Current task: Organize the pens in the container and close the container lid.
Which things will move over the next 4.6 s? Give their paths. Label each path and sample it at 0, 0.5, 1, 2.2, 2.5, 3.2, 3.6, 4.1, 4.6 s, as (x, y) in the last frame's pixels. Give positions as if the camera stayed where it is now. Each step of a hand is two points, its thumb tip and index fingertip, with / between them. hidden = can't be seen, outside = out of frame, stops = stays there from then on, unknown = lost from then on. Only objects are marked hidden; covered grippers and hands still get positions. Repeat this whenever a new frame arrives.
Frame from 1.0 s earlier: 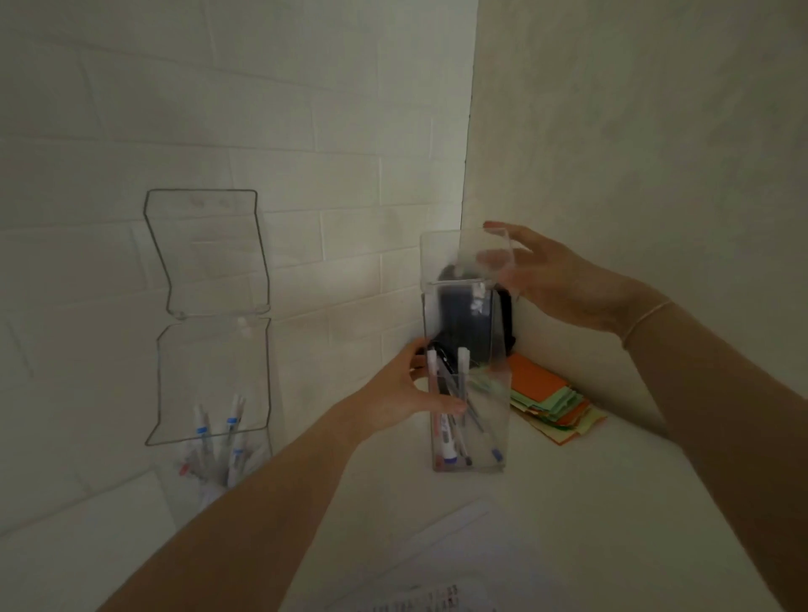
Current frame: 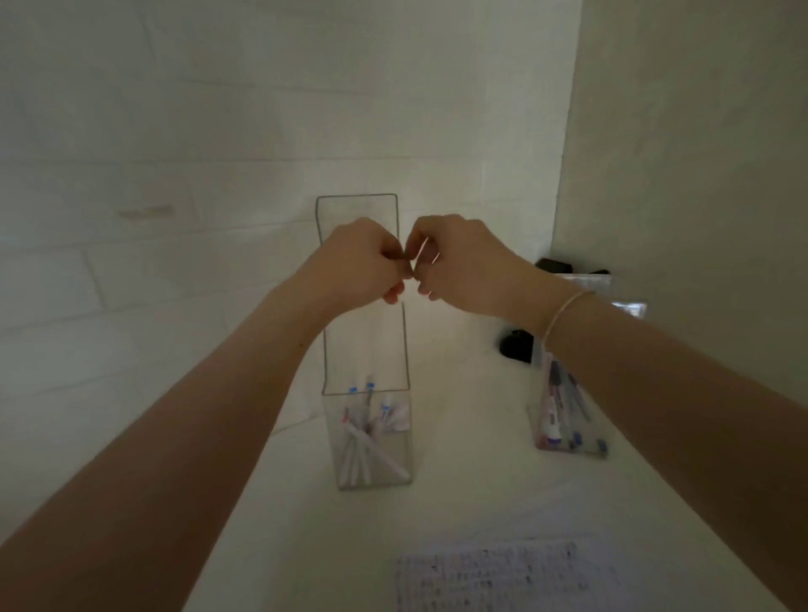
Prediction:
clear pen box with dark-edged hinged lid: (366, 353) (362, 359) (363, 359) (359, 372) (364, 370) (369, 372) (366, 362) (373, 357) (372, 374)
bunch of white pens: (369, 438) (357, 433) (360, 436) (383, 425) (394, 429) (388, 435) (372, 438) stops
left hand: (407, 265)/(411, 281) (344, 358)/(350, 352) (336, 364)/(343, 369) (339, 360)/(341, 384) (344, 365)/(342, 385) (343, 358)/(347, 369) (335, 297)/(337, 298) (302, 259)/(328, 264) (318, 260)/(358, 258)
right hand: (426, 264)/(410, 262) (368, 368)/(357, 380) (369, 396)/(351, 392) (363, 396)/(371, 416) (381, 407)/(376, 403) (366, 395)/(377, 388) (424, 236)/(415, 249) (410, 216)/(382, 251) (412, 243)/(368, 269)

